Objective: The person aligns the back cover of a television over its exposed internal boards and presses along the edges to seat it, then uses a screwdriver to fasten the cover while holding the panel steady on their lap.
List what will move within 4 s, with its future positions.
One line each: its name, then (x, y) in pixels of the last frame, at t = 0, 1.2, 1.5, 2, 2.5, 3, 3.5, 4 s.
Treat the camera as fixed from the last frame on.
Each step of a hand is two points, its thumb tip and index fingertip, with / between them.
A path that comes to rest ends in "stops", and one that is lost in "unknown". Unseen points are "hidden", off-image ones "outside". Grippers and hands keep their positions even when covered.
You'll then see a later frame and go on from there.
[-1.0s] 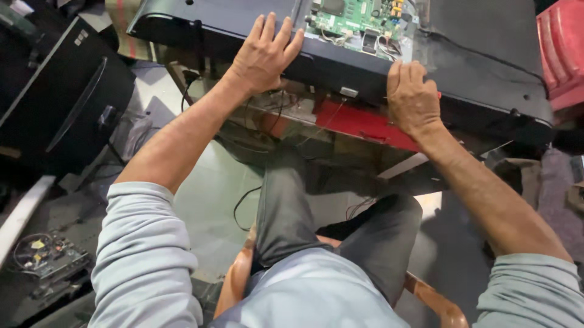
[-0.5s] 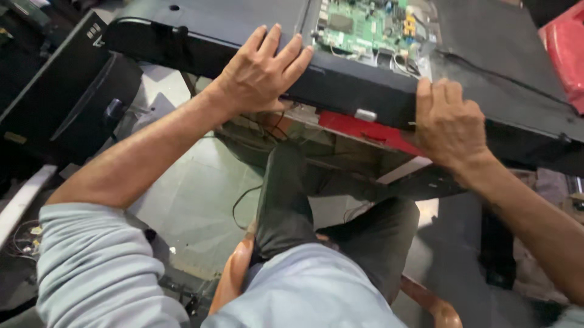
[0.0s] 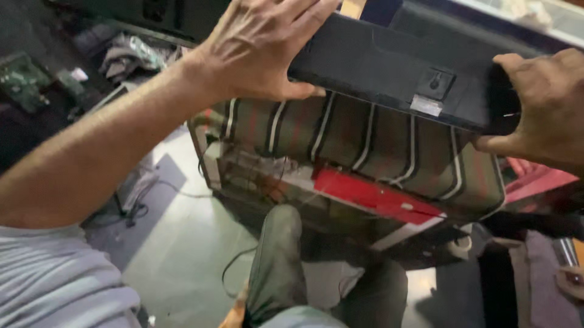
black flat-screen television with exposed circuit board: (392, 59) (354, 97) (363, 105) (365, 100) (352, 117) (352, 134) (355, 142) (354, 142)
right hand: (477, 132)/(498, 64) (382, 149)/(418, 86) (365, 158)/(405, 93) (364, 152)/(391, 94) (337, 163)/(355, 119) (332, 151)/(335, 131) (324, 163)/(327, 125) (312, 164)/(324, 127)

